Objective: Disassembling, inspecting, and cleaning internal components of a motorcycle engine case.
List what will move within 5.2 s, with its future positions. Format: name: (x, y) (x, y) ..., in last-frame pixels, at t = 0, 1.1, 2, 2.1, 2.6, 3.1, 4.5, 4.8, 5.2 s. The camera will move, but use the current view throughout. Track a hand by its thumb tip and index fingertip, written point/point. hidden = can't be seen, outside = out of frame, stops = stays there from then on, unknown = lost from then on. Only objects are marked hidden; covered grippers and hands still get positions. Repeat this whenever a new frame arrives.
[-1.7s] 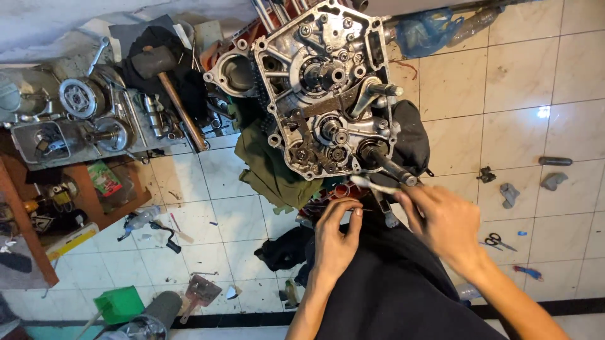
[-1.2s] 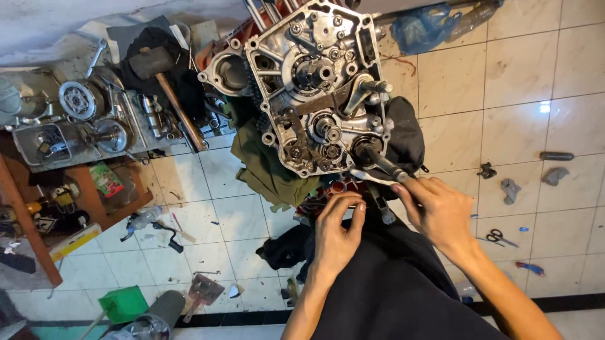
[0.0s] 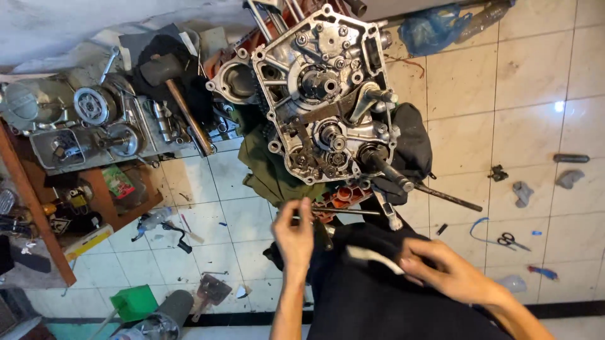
white and grey toothbrush: (392, 265) (382, 202) (342, 211) (370, 210) (308, 167) (334, 197) (351, 182) (366, 195) (376, 217)
left hand: (318, 210)/(316, 205) (326, 208)/(324, 203) (314, 217)/(320, 211) (312, 221)/(318, 215) (315, 222)/(318, 217) (311, 226)/(315, 222) (313, 179)/(299, 156) (313, 180)/(300, 156) (328, 193)/(315, 175)
right hand: (401, 257)/(402, 263) (403, 243)/(391, 221) (358, 238)/(348, 210) (377, 240)/(368, 216) (324, 198)/(315, 171) (358, 227)/(344, 198) (370, 220)/(361, 191) (381, 218)/(376, 192) (383, 248)/(370, 228)

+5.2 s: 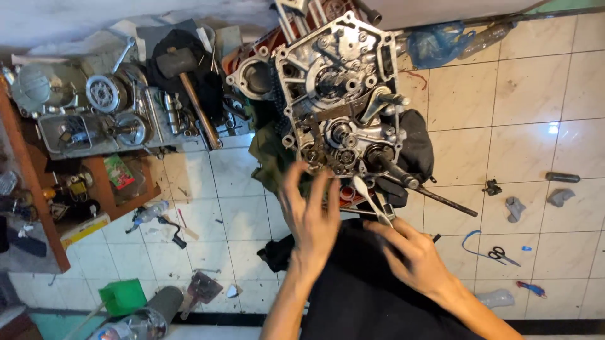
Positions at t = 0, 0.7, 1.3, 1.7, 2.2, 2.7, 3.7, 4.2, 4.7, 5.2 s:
white and grey toothbrush: (381, 213) (442, 181) (456, 166) (438, 118) (419, 132) (463, 168) (240, 120) (257, 163) (261, 210) (309, 229)
left hand: (338, 188)/(328, 170) (317, 219)/(315, 217) (314, 211)/(312, 206) (323, 217)/(321, 215) (326, 218)/(325, 216) (325, 218)/(324, 208) (264, 99)/(263, 93) (276, 150)/(277, 141) (263, 193)/(264, 189) (291, 214)/(292, 208)
right hand: (386, 243)/(375, 223) (450, 199)/(446, 178) (459, 173)/(458, 156) (439, 141)/(439, 126) (435, 127)/(437, 117) (460, 184)/(461, 167) (363, 240)/(359, 227) (369, 242)/(365, 232) (361, 239)/(358, 230) (334, 240)/(331, 232)

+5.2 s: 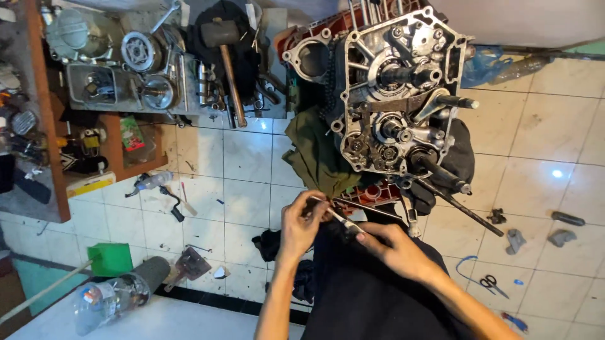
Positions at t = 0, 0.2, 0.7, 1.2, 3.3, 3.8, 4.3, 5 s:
white and grey toothbrush: (338, 217) (345, 220) (349, 162) (356, 166) stops
thin flat metal blade: hidden hidden hidden hidden (191, 134) (193, 132) (197, 143) (192, 152)
left hand: (322, 199)/(322, 194) (318, 196)/(323, 198) (297, 196)/(297, 197) (265, 193)/(264, 188) (195, 139)/(193, 133) (178, 142)/(186, 135) (181, 149)/(183, 151) (198, 159)/(198, 159)
right hand: (361, 233)/(357, 225) (365, 238)/(363, 237) (366, 199)/(359, 177) (341, 214)/(334, 202) (266, 196)/(271, 192) (202, 131)/(206, 129) (206, 143)/(209, 143) (198, 145)/(202, 139)

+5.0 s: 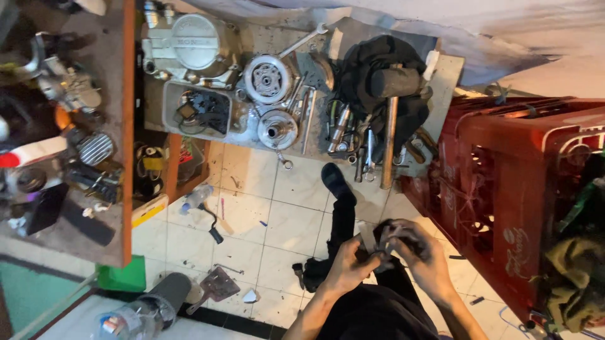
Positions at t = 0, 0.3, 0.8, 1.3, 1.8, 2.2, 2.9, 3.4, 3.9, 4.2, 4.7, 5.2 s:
thin flat metal blade: (372, 246) (366, 249) (333, 247) (404, 253) (431, 275) (426, 302) (503, 267) (444, 278) (427, 260) (433, 261) (429, 269) (436, 263)
left hand: (383, 257)/(376, 253) (384, 266)/(378, 253) (360, 260)/(344, 249) (425, 267)/(405, 253) (350, 258)/(358, 241) (442, 317)/(438, 294) (488, 307)/(488, 285) (441, 298)/(445, 279) (407, 289)/(420, 265) (411, 292)/(424, 265) (404, 306)/(426, 263) (409, 310)/(426, 269)
right hand: (392, 244)/(392, 233) (397, 253)/(400, 234) (390, 263)/(387, 247) (446, 262)/(440, 249) (471, 291)/(473, 283) (454, 318)/(454, 307) (492, 294)/(490, 283) (448, 287)/(453, 274) (431, 293)/(442, 284) (432, 281)/(436, 282) (434, 271)/(428, 292) (437, 287)/(440, 285)

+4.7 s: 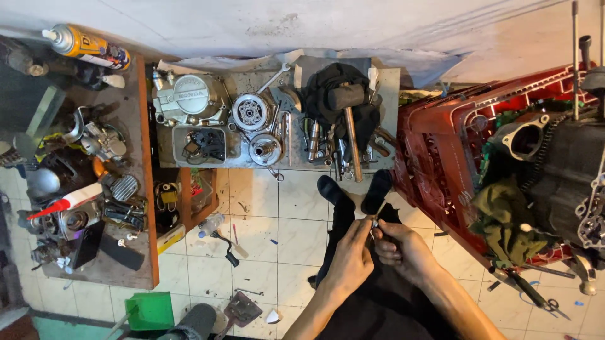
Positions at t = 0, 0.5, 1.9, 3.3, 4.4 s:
thin flat metal blade: (376, 219) (382, 216) (421, 211) (389, 229) (595, 321)
left hand: (362, 248)/(371, 214) (368, 253)/(375, 221) (406, 228)/(412, 221) (383, 239)/(383, 228) (601, 337)/(588, 327)
right hand: (382, 222)/(380, 237) (387, 233)/(389, 231) (409, 240)/(413, 230) (384, 241)/(377, 249) outside

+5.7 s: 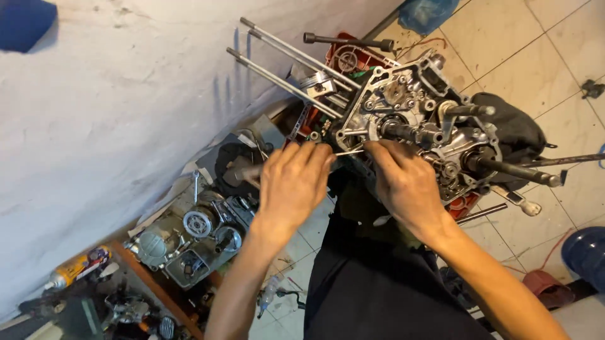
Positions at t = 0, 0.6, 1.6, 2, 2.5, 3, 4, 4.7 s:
thin flat metal blade: (348, 153) (337, 140) (343, 199) (367, 204) (352, 198) (351, 193) (329, 181) (325, 175)
left hand: (331, 156)/(325, 152) (321, 137)/(315, 129) (348, 207)/(344, 203) (367, 181)/(325, 138) (359, 178)/(361, 189) (357, 175)/(357, 188) (342, 163)/(343, 175) (336, 156)/(334, 168)
right hand: (378, 163)/(368, 143) (362, 149)/(355, 138) (359, 227)/(354, 206) (369, 213)/(365, 197) (351, 203)/(343, 190) (346, 201)/(345, 184) (333, 188)/(333, 170) (324, 184)/(325, 165)

